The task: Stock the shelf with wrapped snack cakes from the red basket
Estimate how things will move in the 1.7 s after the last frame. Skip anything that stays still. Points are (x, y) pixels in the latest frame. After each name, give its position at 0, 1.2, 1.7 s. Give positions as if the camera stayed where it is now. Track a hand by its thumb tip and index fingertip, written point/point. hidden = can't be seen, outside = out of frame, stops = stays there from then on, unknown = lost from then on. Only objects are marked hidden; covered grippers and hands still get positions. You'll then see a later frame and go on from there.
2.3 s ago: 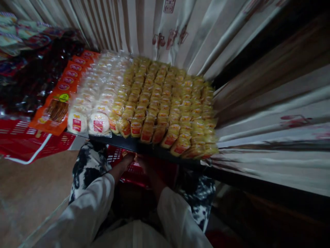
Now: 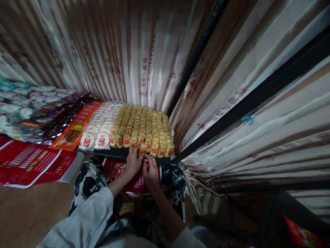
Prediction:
right hand: (146, 163)/(143, 155) (143, 158)/(140, 148) (143, 158)/(141, 147)

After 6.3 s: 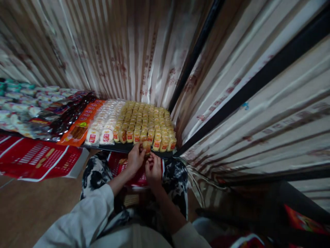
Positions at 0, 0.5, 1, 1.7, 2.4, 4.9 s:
yellow wrapped snack cake: (146, 146) (150, 143) stops
right hand: (149, 161)/(149, 153) (151, 158)/(152, 147) (150, 156)/(151, 146) stops

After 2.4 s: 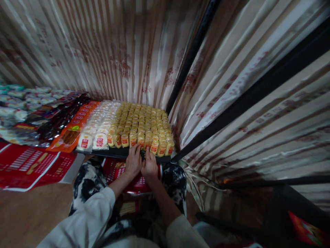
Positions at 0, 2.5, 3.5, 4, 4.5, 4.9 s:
yellow wrapped snack cake: hidden hidden hidden (128, 175) (131, 163) (129, 151)

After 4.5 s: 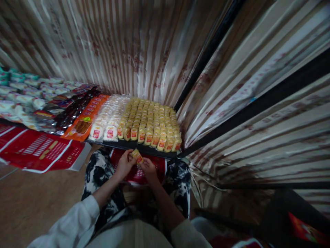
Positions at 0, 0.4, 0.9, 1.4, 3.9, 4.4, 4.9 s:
yellow wrapped snack cake: (137, 156) (137, 144) (142, 138) stops
left hand: (135, 158)/(133, 152) (135, 147)/(134, 139) (140, 141)/(138, 134) (141, 139)/(139, 133) unknown
right hand: (139, 162)/(140, 159) (145, 155)/(144, 150) (148, 148)/(147, 140) (149, 149)/(148, 140) unknown

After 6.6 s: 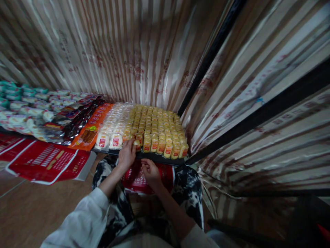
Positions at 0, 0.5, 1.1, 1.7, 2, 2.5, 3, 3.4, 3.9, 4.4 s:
left hand: (134, 146)/(135, 139) (137, 145)/(136, 136) (140, 144)/(139, 140) (138, 147)/(136, 140) (131, 143)/(127, 139) (131, 141)/(130, 137) stops
right hand: (143, 165)/(140, 161) (145, 163)/(142, 159) (147, 156)/(147, 148) (147, 157)/(146, 151) (147, 156)/(146, 151) (147, 156)/(146, 151) (139, 157)/(134, 146) (140, 155)/(137, 143) stops

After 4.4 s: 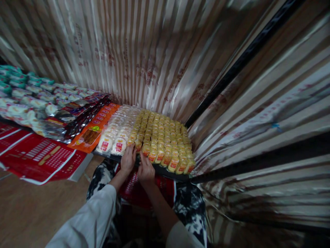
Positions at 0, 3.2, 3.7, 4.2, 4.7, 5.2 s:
yellow wrapped snack cake: hidden hidden hidden (138, 179) (144, 194) (144, 186)

